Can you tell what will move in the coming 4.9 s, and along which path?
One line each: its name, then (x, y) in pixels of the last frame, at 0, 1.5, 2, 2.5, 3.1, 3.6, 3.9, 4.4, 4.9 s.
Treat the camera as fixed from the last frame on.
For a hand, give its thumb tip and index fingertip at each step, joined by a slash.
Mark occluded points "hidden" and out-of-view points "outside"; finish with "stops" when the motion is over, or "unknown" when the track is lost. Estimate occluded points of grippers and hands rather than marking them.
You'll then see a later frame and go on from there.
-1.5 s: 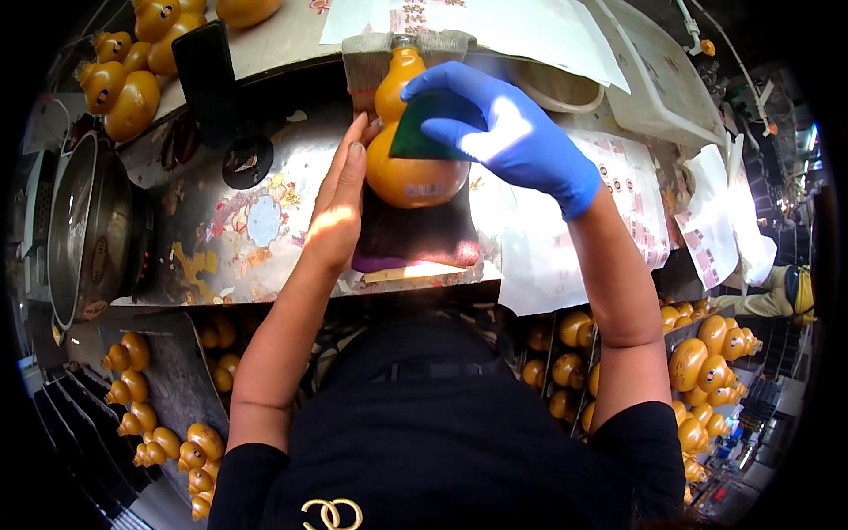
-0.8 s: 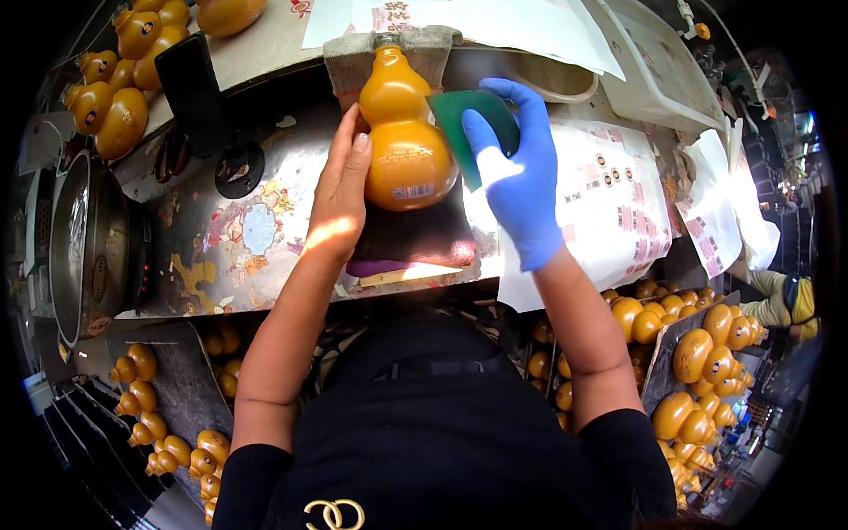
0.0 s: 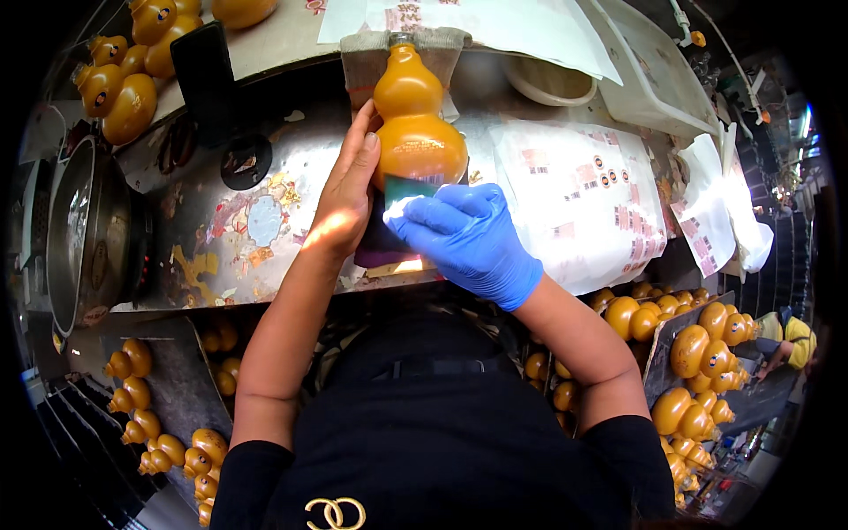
green plastic squeegee: (411, 193) (546, 121) (523, 111) (536, 213) (506, 215) (486, 233) stops
Chinese character decal: hidden (494, 36) (511, 59) (436, 138) (412, 148) (412, 156) (412, 153) (411, 146) (412, 157)
left hand: (372, 129)/(382, 102) (416, 204)/(383, 127) (420, 204)/(385, 119) (419, 202)/(371, 115) (406, 171)/(372, 121) (399, 182)/(369, 122) (401, 176)/(372, 124) stops
right hand: (422, 238)/(393, 230) (526, 58)/(514, 50) (526, 61)/(526, 74) (458, 149)/(455, 151) (459, 147)/(443, 141) (438, 171)/(437, 148) (438, 167)/(437, 145) stops

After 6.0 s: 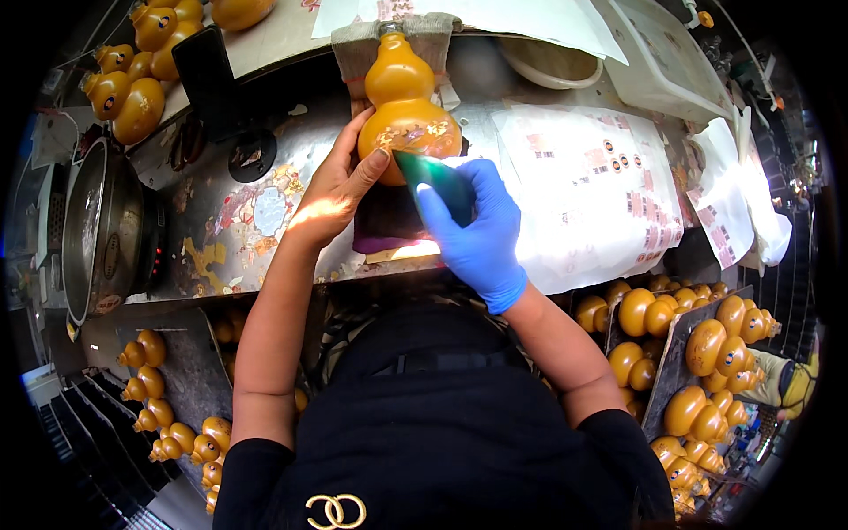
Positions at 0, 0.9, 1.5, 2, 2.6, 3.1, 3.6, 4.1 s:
green plastic squeegee: (437, 183) (473, 196) (482, 182) (488, 186) (486, 178) (479, 186) (477, 187) (476, 196)
left hand: (389, 151)/(375, 114) (411, 139)/(372, 101) (369, 126)/(376, 111) (416, 117)/(378, 85) (379, 127)/(379, 111) (369, 117)/(375, 105) (363, 117)/(375, 105) (377, 139)/(371, 104)
right hand: (431, 194)/(450, 175) (432, 133)/(431, 130) (450, 120)/(428, 127) (436, 123)/(426, 134) (443, 117)/(424, 131) (447, 109)/(424, 137) (450, 111)/(426, 132) (453, 133)/(444, 128)

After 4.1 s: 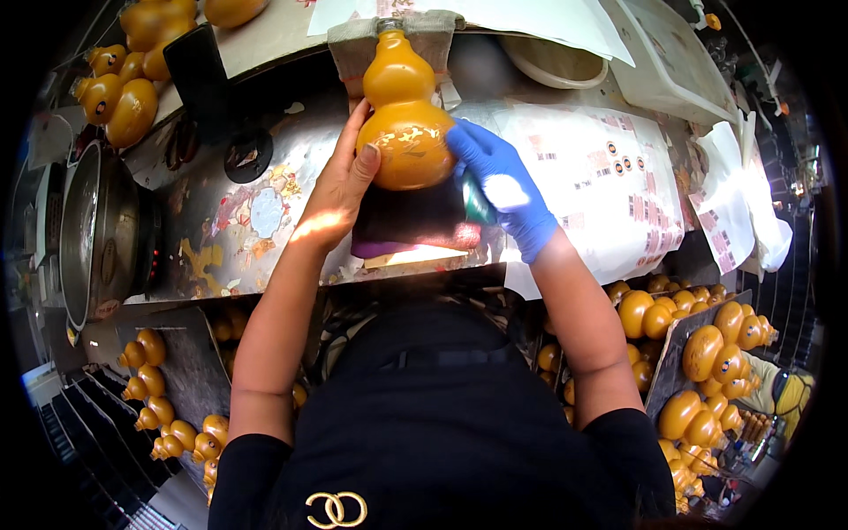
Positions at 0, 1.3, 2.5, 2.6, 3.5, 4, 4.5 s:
green plastic squeegee: (476, 199) (426, 97) (473, 140) (489, 133) (432, 102) (384, 105) (401, 216)
left hand: (374, 143)/(368, 104) (396, 125)/(373, 99) (359, 125)/(367, 106) (357, 123)/(371, 104) (347, 126)/(375, 104) (324, 114)/(369, 104) (346, 112)/(368, 96)
right hand: (453, 135)/(444, 128) (422, 93)/(422, 68) (472, 133)/(495, 114) (475, 136)/(496, 113) (429, 95)/(430, 71) (379, 94)/(378, 67) (433, 235)/(407, 221)

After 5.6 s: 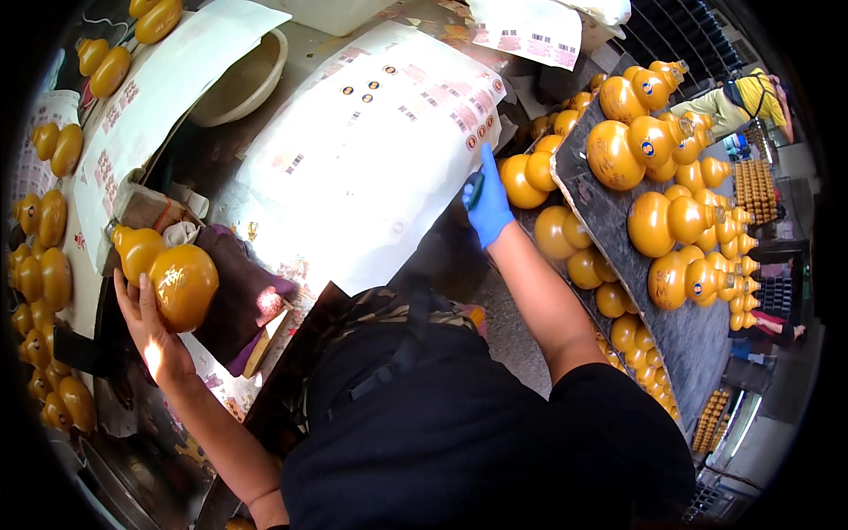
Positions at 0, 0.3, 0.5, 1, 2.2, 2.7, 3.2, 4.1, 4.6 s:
green plastic squeegee: (473, 191) (472, 196) (474, 208) (476, 202) (240, 227) (236, 223) (237, 228) (231, 227) (244, 221)
Chinese character decal: (172, 282) (173, 285) (173, 285) (173, 285) (189, 293) stops
small oval blue and orange logo decal: hidden (469, 164) (473, 165) hidden (146, 255) stops
left hand: (141, 281)/(122, 270) (133, 313)/(119, 297) (136, 318)/(121, 300) (142, 303)/(129, 284) (137, 261)/(143, 244) (137, 259)/(143, 243) (138, 256)/(145, 242) (128, 253)/(145, 238) (142, 263)/(143, 244)
right hand: (484, 148)/(479, 167) (475, 157)/(474, 166) (481, 162)/(475, 171) (455, 149)/(451, 157) (141, 242)/(171, 238) (138, 245)/(168, 244) (139, 246)/(169, 244) (136, 235)/(172, 242) (145, 253)/(170, 239)

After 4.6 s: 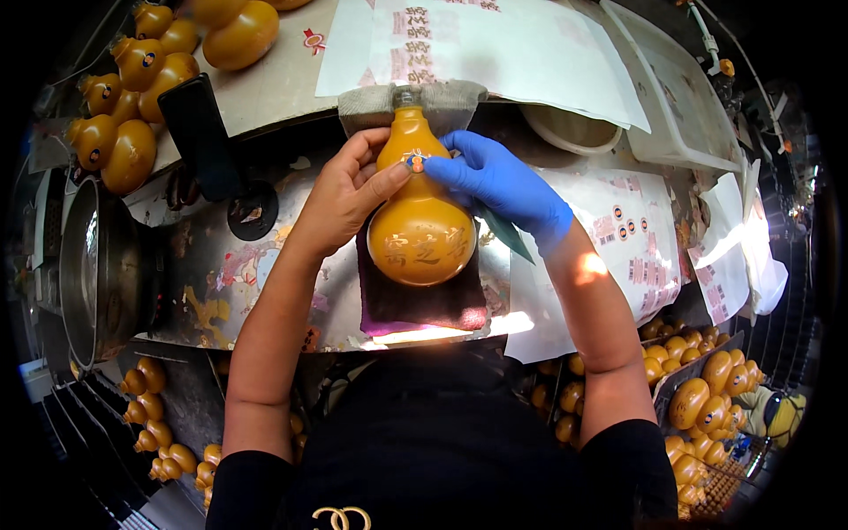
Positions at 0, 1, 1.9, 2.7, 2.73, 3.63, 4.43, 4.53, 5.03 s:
green plastic squeegee: (507, 235) (496, 230) (499, 306) (507, 302) (506, 301) (441, 213) (416, 169) (444, 213) (493, 228)
left hand: (408, 165)/(402, 137) (391, 138)/(404, 137) (351, 199)/(329, 150) (322, 221)/(304, 176) (322, 221)/(304, 177) (357, 185)/(344, 143) (375, 161)/(373, 133) (364, 157)/(372, 134) (372, 207)/(375, 167)
right hand: (425, 164)/(430, 166) (433, 135)/(437, 172) (552, 180)/(541, 164) (505, 310)/(531, 256) (504, 312)/(529, 258) (467, 212)/(452, 205) (447, 169)/(437, 147) (458, 202)/(444, 180) (501, 205)/(507, 194)

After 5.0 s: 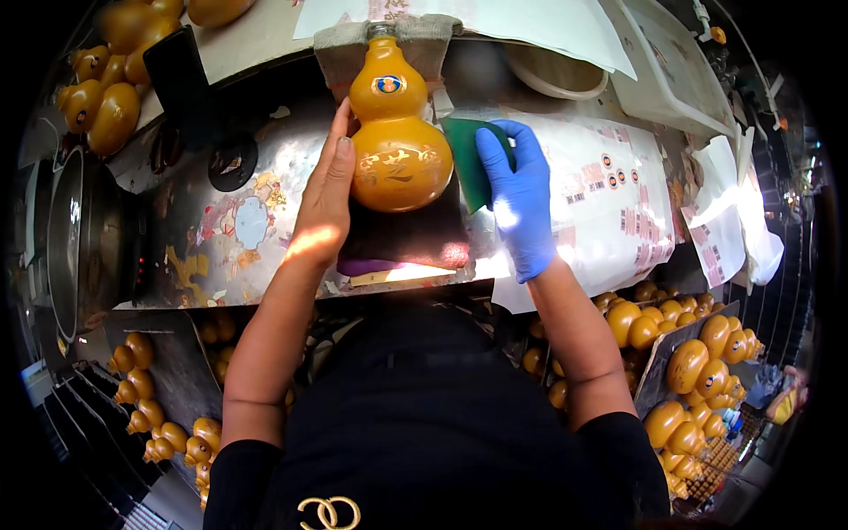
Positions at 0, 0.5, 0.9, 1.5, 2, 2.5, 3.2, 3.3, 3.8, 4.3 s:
yellow gourd-shaped bottle: (396, 134) (399, 134) (395, 133) (393, 131) (396, 130) (399, 141) (253, 304) (169, 386) (152, 463) (167, 500)
green plastic squeegee: (472, 156) (428, 107) (467, 167) (470, 179) (381, 226) (400, 21) (474, 54) (433, 53) (301, 128) (251, 181)
small oval blue and orange logo decal: (388, 85) (390, 84) (387, 84) (386, 82) (394, 82) (396, 94) (197, 344) (182, 378) (152, 444) (165, 494)
left hand: (345, 136)/(352, 105) (347, 128)/(354, 102) (345, 137)/(353, 104) (341, 151)/(343, 103) (326, 122)/(339, 98) (360, 65)/(384, 76) (178, 313)/(158, 285) (134, 383)/(121, 368) (132, 455)/(131, 455) (153, 506)/(156, 508)
right hand: (481, 137)/(487, 129) (426, 105)/(434, 72) (466, 161)/(487, 140) (459, 180)/(493, 160) (428, 224)/(419, 205) (407, 21)/(413, 10) (494, 38)/(487, 4) (458, 37)/(445, 6) (337, 107)/(310, 75) (259, 143)/(266, 112)

